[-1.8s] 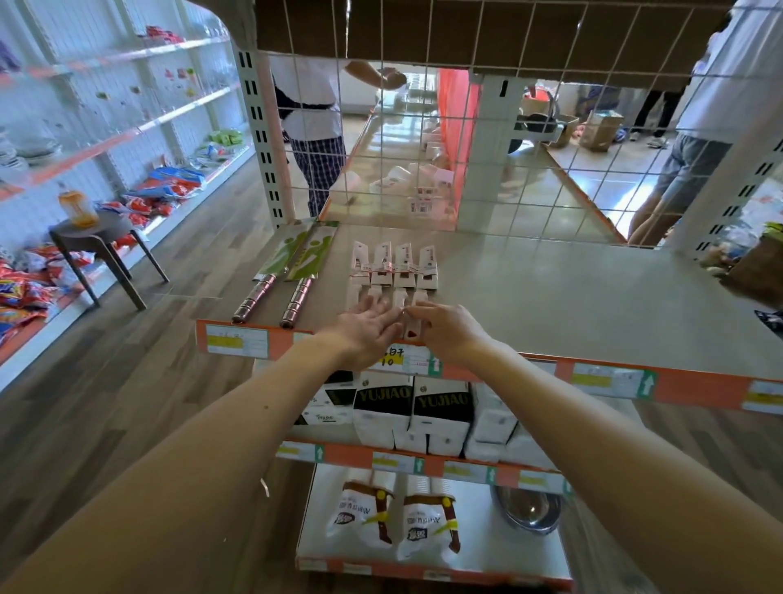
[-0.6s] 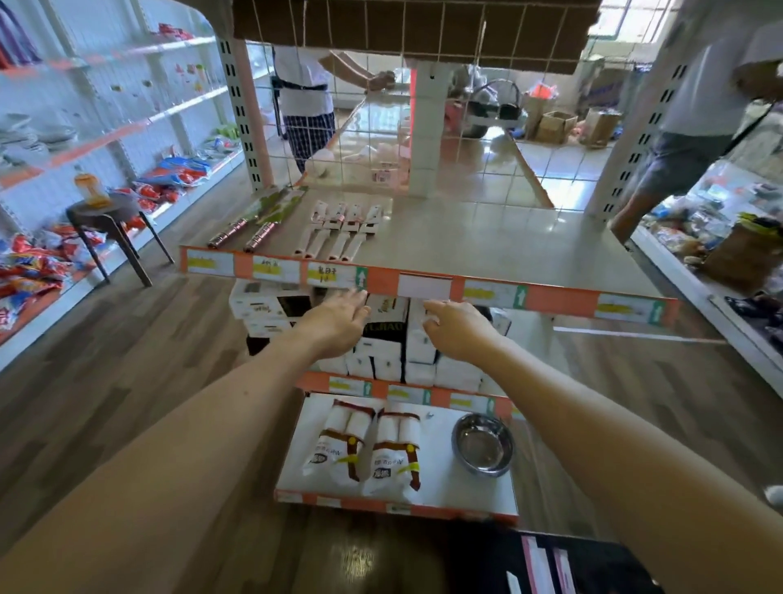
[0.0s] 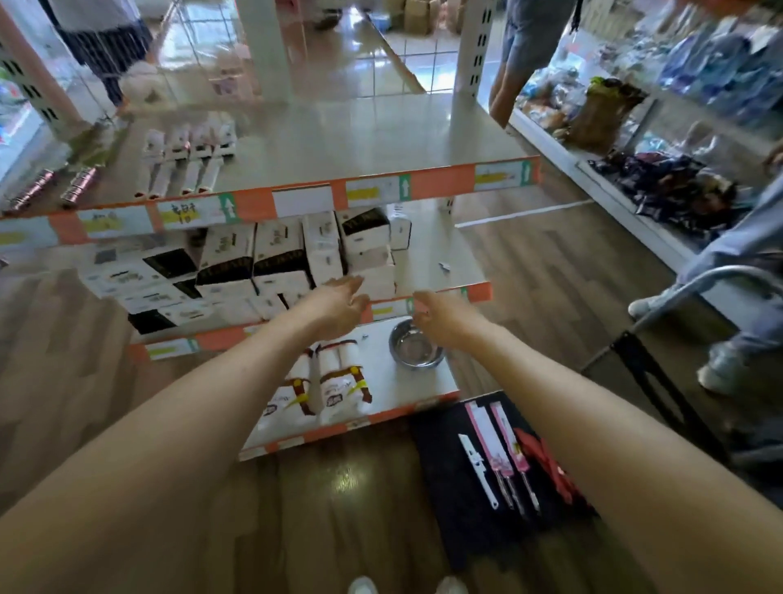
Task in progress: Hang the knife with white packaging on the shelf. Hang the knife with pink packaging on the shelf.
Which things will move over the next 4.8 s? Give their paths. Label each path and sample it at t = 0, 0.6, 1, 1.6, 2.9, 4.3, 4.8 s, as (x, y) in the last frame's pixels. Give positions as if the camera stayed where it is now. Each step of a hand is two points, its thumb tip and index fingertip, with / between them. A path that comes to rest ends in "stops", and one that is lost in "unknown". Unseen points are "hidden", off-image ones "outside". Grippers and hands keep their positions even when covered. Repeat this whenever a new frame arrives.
knife with white packaging: (478, 468) (478, 468) (478, 468) (478, 468) (491, 425) (384, 239) (303, 180)
knife with pink packaging: (497, 456) (497, 456) (497, 456) (497, 456) (514, 408) (434, 202) (357, 161)
left hand: (366, 291)/(359, 270) (530, 406)/(508, 391) (525, 452)/(508, 447) (494, 481)/(480, 480) (498, 433)/(490, 434) (397, 259)/(391, 266) (313, 189)/(303, 195)
right hand: (417, 312)/(413, 298) (577, 395)/(566, 386) (579, 457)/(573, 458) (510, 479)/(514, 483) (529, 445)/(533, 445) (451, 272)/(457, 275) (358, 207)/(372, 223)

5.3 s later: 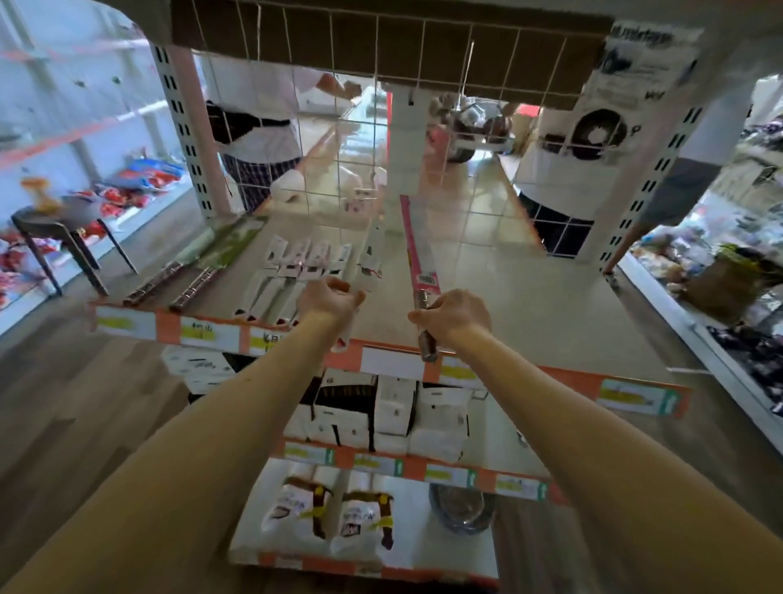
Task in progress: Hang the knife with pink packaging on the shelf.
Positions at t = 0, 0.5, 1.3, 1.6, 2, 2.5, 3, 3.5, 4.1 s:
knife with white packaging: (362, 276) (347, 276) (356, 281) (355, 281) (339, 286) (348, 281) stops
knife with pink packaging: (421, 272) (409, 272) (403, 284) (404, 284) (400, 283) (400, 284) (396, 280) (400, 285) (392, 284)
left hand: (367, 288)/(357, 289) (346, 285)/(354, 282) (345, 297)/(343, 298) (350, 298)/(344, 300) (336, 293)/(333, 303) (356, 305)/(346, 305) (359, 308)/(350, 310) (353, 306)/(340, 304) (359, 306)/(344, 313)
right hand: (409, 313)/(423, 327) (398, 305)/(411, 315) (398, 310)/(413, 318) (394, 312)/(413, 318) (393, 310)/(405, 315) (388, 308)/(406, 320) (384, 304)/(397, 323) (396, 311)/(409, 325) (383, 305)/(400, 306)

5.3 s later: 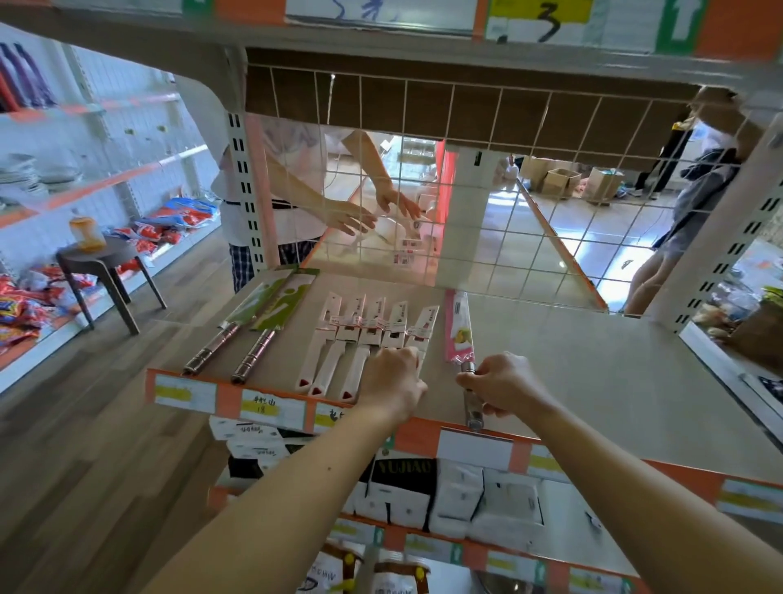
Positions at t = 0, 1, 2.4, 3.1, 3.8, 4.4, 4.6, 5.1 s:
left hand: (422, 374)/(415, 364) (396, 346)/(392, 345) (315, 351)/(327, 348) (322, 348)/(325, 333) (363, 532)/(348, 486) outside outside outside
right hand: (455, 372)/(471, 390) (461, 344)/(467, 344) (403, 385)/(415, 367) (443, 371)/(444, 360) (520, 551)/(508, 529) outside outside outside

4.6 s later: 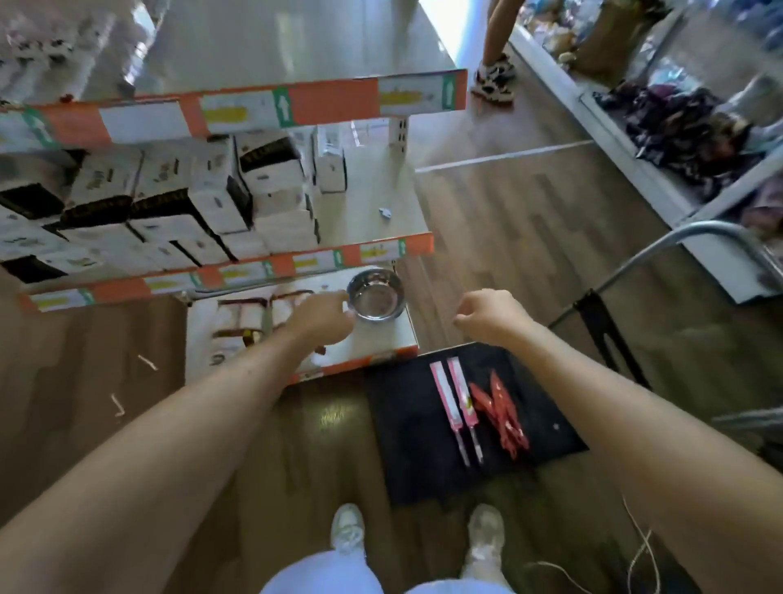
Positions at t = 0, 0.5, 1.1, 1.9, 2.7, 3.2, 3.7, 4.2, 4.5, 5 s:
knife with pink packaging: (449, 410) (449, 410) (449, 410) (448, 409) (475, 287) (373, 185) (172, 107) (92, 9) outside outside
knife with pink packaging: (465, 407) (465, 407) (465, 407) (475, 409) (535, 293) (499, 201) (284, 119) (187, 21) (183, 3) (195, 18)
left hand: (348, 308)/(346, 294) (475, 398)/(464, 393) (466, 447)/(457, 446) (458, 438)/(455, 440) (508, 347)/(495, 344) (446, 283)/(414, 285) (219, 184)/(216, 203) (126, 78)/(123, 92) (81, 35)/(70, 52) (85, 30)/(64, 25)
right hand: (456, 314)/(456, 316) (547, 390)/(546, 394) (484, 443)/(488, 440) (477, 438)/(481, 439) (532, 346)/(534, 353) (505, 292)/(514, 303) (280, 192)/(301, 207) (190, 82)/(204, 94) (182, 51)/(208, 68) (196, 61)/(214, 66)

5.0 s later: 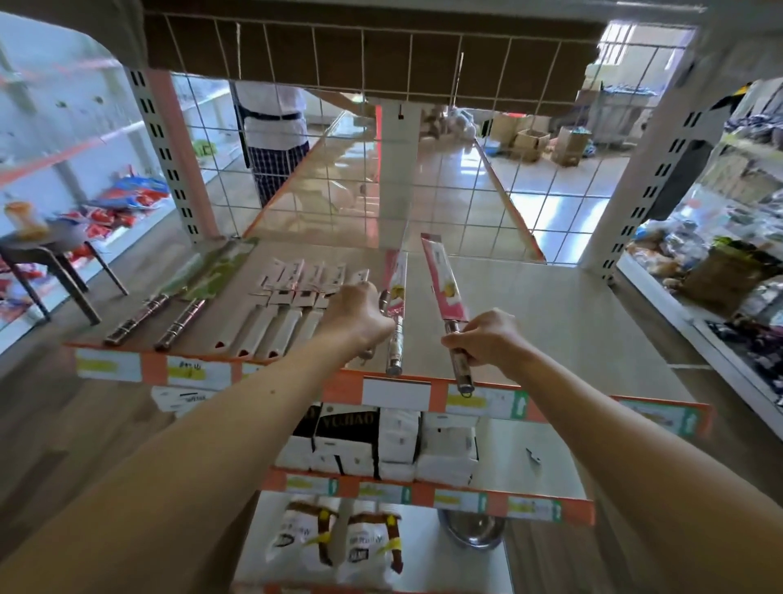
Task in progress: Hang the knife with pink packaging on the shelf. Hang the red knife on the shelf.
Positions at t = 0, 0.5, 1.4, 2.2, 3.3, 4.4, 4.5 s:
left hand: (377, 317)/(374, 324) (407, 326)/(416, 312) (425, 315)/(423, 310) (437, 381)/(419, 348) (400, 287)/(404, 280) (603, 514)/(567, 463) (648, 571)/(603, 511)
right hand: (443, 342)/(455, 347) (452, 342)/(468, 351) (437, 336)/(455, 346) (420, 327)/(438, 341) (476, 322)/(480, 330) (710, 555)/(691, 535) outside/(726, 581)

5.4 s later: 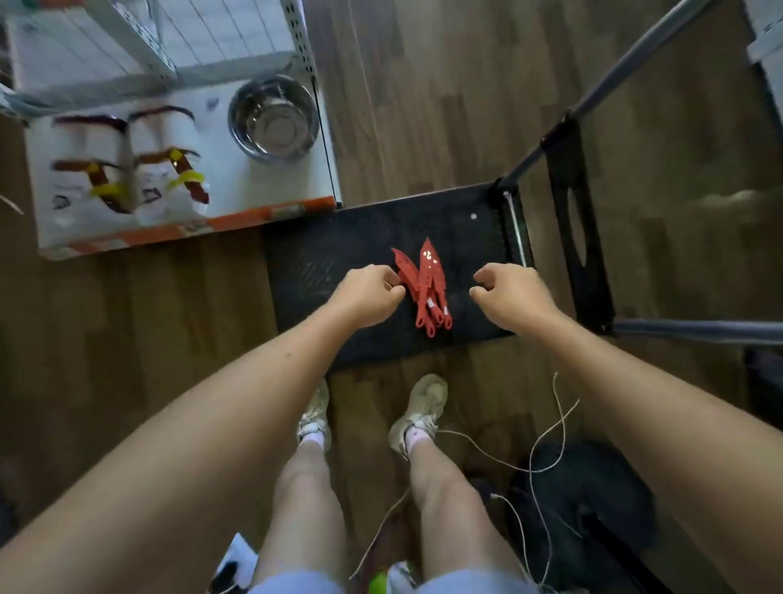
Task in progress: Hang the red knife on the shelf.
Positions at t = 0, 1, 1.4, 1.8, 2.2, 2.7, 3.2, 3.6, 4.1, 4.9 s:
red knife with curved tip: (425, 282) (427, 279) (415, 277) (381, 250) (284, 83) hidden hidden hidden hidden hidden
red knife with curved tip: (412, 278) (414, 280) (426, 281) (420, 259) (350, 91) hidden hidden hidden hidden hidden
left hand: (403, 284)/(400, 278) (426, 302)/(421, 299) (420, 300)/(416, 297) (393, 273)/(389, 274) (312, 136)/(306, 135) unknown
right hand: (473, 283)/(472, 275) (429, 302)/(432, 297) (426, 304)/(429, 304) (415, 287)/(419, 286) (346, 158)/(350, 168) unknown

